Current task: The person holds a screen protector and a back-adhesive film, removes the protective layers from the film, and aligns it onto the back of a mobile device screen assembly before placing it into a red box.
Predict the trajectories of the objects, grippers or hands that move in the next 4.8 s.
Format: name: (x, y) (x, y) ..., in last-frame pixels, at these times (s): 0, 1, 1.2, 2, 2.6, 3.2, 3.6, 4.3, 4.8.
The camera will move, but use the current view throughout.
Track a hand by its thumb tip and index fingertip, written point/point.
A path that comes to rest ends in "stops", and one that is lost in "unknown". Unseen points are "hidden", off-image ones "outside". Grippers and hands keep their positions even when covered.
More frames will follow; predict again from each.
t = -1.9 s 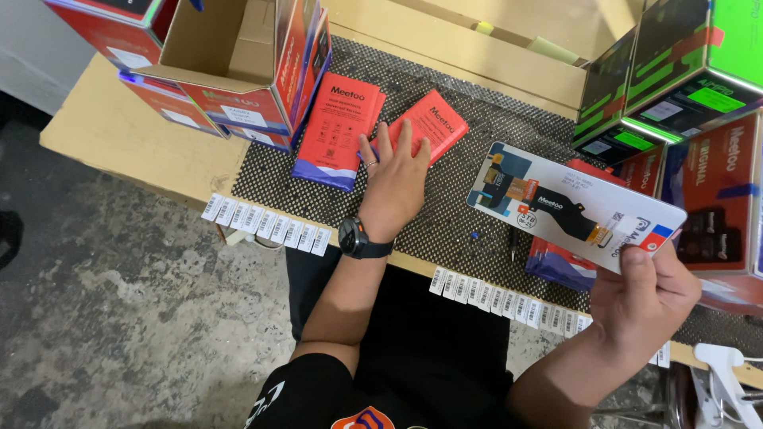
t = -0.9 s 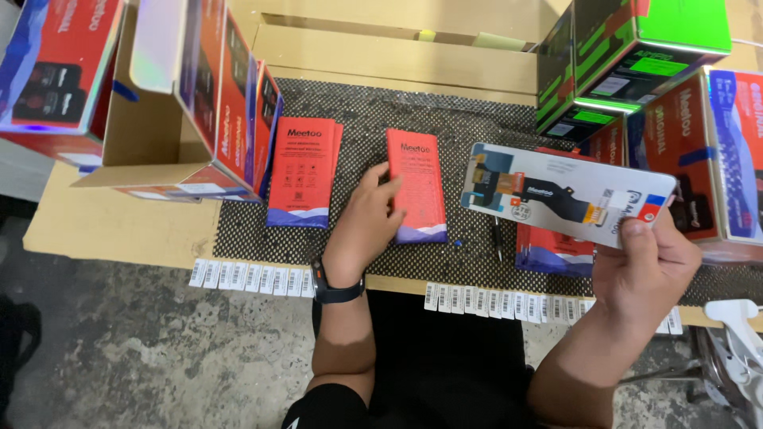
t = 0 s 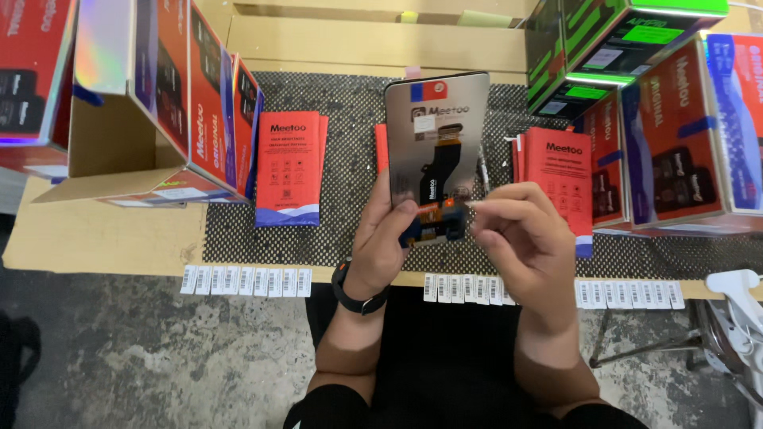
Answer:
phone screen assembly: (435, 155) (444, 154) (437, 147) (403, 138) (407, 144) (423, 144) (424, 146) (406, 143) (406, 144)
left hand: (402, 214)/(398, 174) (422, 210)/(425, 165) (421, 205)/(420, 154) (382, 174)/(400, 135) (414, 241)/(408, 136) (439, 252)/(409, 150) (431, 257)/(411, 156) (407, 241)/(400, 138) (410, 244)/(401, 140)
right hand: (476, 230)/(477, 205) (453, 214)/(463, 212) (444, 218)/(455, 212) (432, 262)/(439, 242) (482, 249)/(488, 235) (449, 239)/(441, 231) (467, 237)/(448, 235) (447, 245)/(444, 242) (448, 238)/(443, 247)

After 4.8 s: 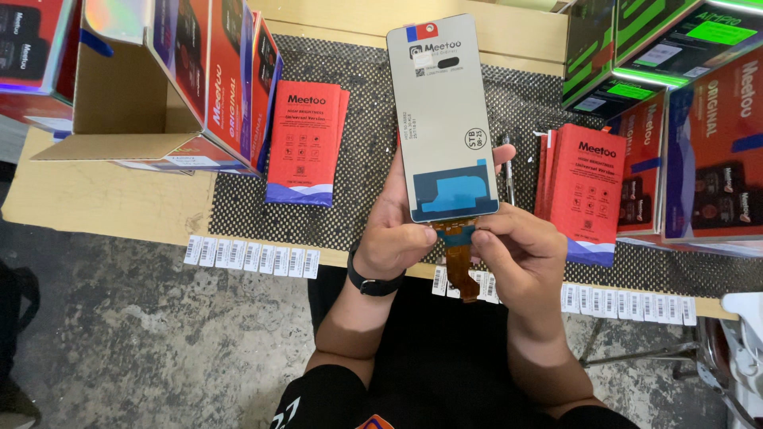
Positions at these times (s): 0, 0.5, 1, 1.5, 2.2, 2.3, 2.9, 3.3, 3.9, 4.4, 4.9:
phone screen assembly: (444, 123) (415, 107) (400, 101) (401, 103) (416, 112) (419, 113) (455, 122) (483, 129) (494, 130) (498, 137) (490, 128)
left hand: (439, 232)/(438, 117) (428, 206)/(418, 104) (411, 192)/(405, 107) (410, 184)/(410, 107) (422, 225)/(422, 122) (431, 225)/(423, 120) (462, 222)/(467, 156) (466, 221)/(461, 139) (469, 220)/(475, 150) (475, 225)/(486, 158) (476, 227)/(479, 153)
right hand: (476, 229)/(469, 238) (451, 240)/(453, 234) (454, 279)/(480, 252) (467, 302)/(470, 266) (465, 270)/(469, 234) (469, 269)/(472, 233) (518, 271)/(512, 217) (524, 235)/(547, 171) (475, 195)/(533, 128) (466, 190)/(537, 135) (510, 179)/(536, 124)

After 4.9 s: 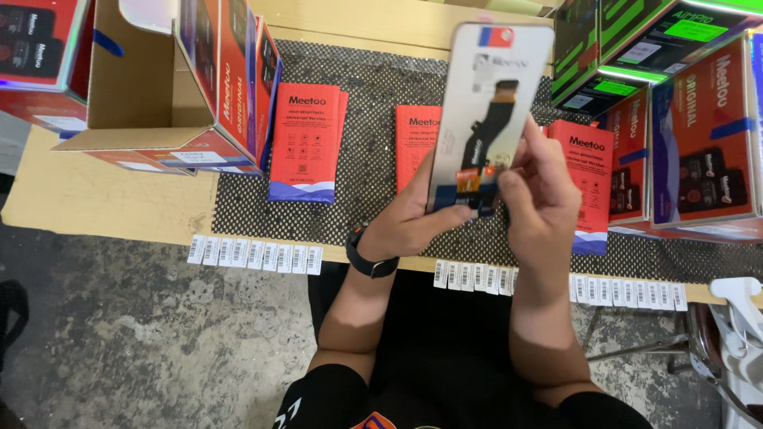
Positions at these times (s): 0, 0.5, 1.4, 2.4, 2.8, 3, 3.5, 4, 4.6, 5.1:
phone screen assembly: (486, 119) (444, 98) (478, 125) (538, 246) (536, 235) (537, 203) (526, 166) (559, 143) (570, 180) (566, 181)
left hand: (476, 215)/(477, 143) (466, 189)/(442, 113) (466, 229)/(448, 112) (462, 291)/(515, 197) (457, 289)/(504, 188) (474, 268)/(504, 165) (485, 244)/(493, 138) (506, 249)/(554, 201) (553, 284)/(582, 299) (573, 312)/(596, 307)
right hand: (506, 168)/(529, 114) (437, 197)/(509, 122) (483, 241)/(484, 225) (642, 252)/(604, 200) (634, 232)/(624, 195) (627, 176)/(630, 146) (570, 161)/(591, 123) (557, 150)/(553, 110) (552, 189)/(546, 128) (555, 179)/(542, 122)

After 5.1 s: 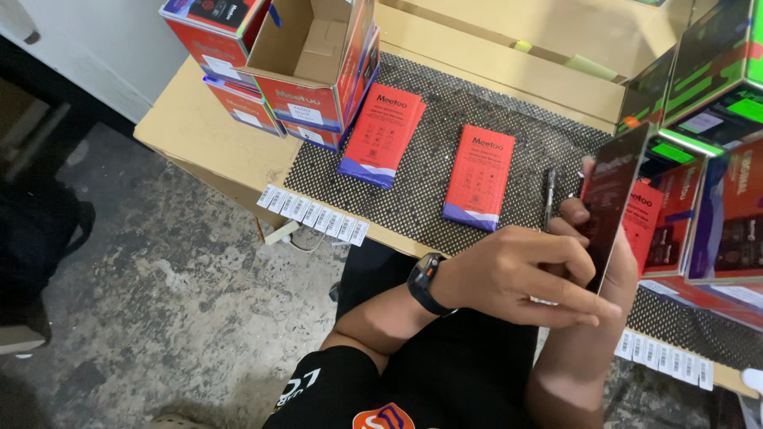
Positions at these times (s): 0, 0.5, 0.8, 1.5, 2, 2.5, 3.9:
phone screen assembly: (609, 205) (618, 209) (606, 209) (488, 252) (481, 252) (565, 210) (606, 186)
clear printed protective film: (609, 205) (618, 209) (606, 209) hidden hidden hidden (606, 186)
left hand: (593, 318)/(615, 310) (577, 301)/(608, 311) (562, 312)/(583, 312) (488, 217)/(491, 203) (473, 200)/(477, 188) (519, 258)/(537, 247) (509, 201)/(516, 184)
right hand: (599, 205)/(597, 160) (606, 213)/(598, 168) (604, 210)/(597, 166) (490, 260)/(499, 196) (484, 260)/(503, 194) (564, 222)/(579, 194) (698, 230)/(709, 218)

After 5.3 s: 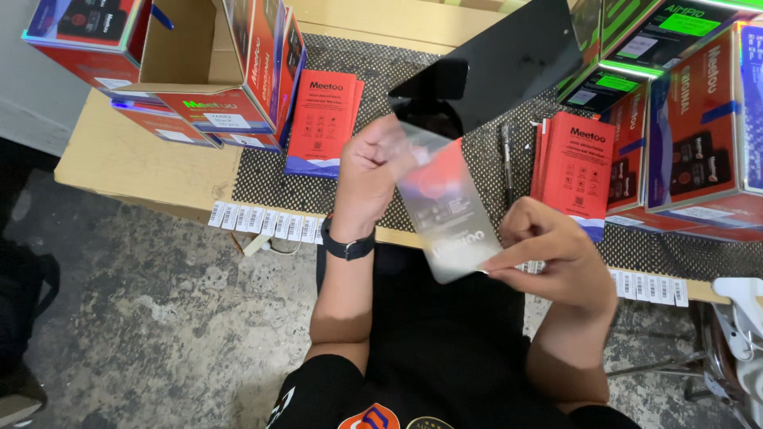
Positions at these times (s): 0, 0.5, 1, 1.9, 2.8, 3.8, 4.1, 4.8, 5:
phone screen assembly: (489, 72) (510, 132) (523, 141) (527, 144) (499, 139) (507, 138) (508, 135) (513, 139) (514, 143)
clear printed protective film: (447, 205) (494, 217) (476, 237) (486, 246) (481, 234) (479, 226) (478, 222) (507, 199) (482, 216)
left hand: (431, 150)/(416, 108) (417, 175)/(414, 137) (398, 170)/(379, 134) (401, 186)/(380, 153) (395, 182)/(379, 144) (398, 164)/(386, 134) (399, 161)/(388, 129) stops
right hand: (486, 272)/(487, 268) (599, 225)/(590, 214) (593, 263)/(581, 250) (607, 256)/(596, 241) (592, 231)/(582, 224) (594, 242)/(586, 232) (595, 235)/(586, 224) (612, 233)/(604, 214) (594, 246)/(583, 239)

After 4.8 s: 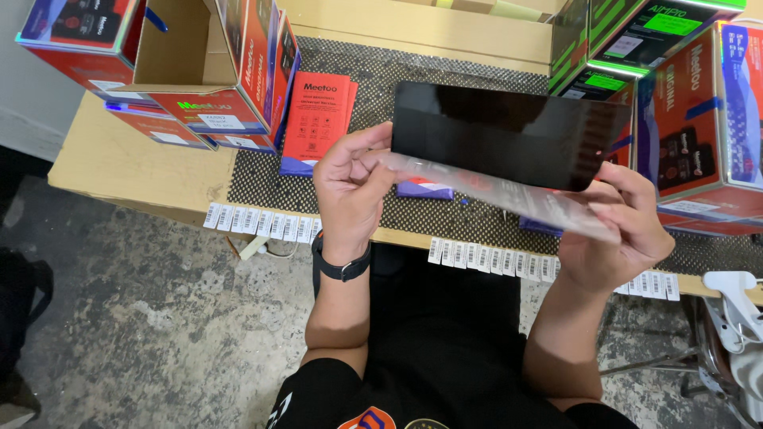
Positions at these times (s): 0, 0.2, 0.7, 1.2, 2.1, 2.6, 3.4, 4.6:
phone screen assembly: (505, 135) (507, 139) (511, 152) (512, 157) (512, 162) (515, 186) (502, 196) (474, 139)
clear printed protective film: (501, 194) (476, 212) (474, 232) (478, 239) (512, 162) (515, 186) (504, 189) (474, 139)
left hand: (396, 161)/(386, 130) (397, 156)/(383, 130) (393, 170)/(378, 144) (390, 179)/(371, 153) (410, 179)/(403, 128) (425, 186)/(438, 156) (422, 164)/(424, 182) (396, 141)/(405, 162)
right hand: (603, 226)/(596, 207) (587, 239)/(576, 233) (585, 260)/(577, 249) (602, 264)/(585, 248) (605, 199)/(618, 195) (608, 217)/(613, 208) (599, 176)/(605, 181) (641, 186)/(648, 185)

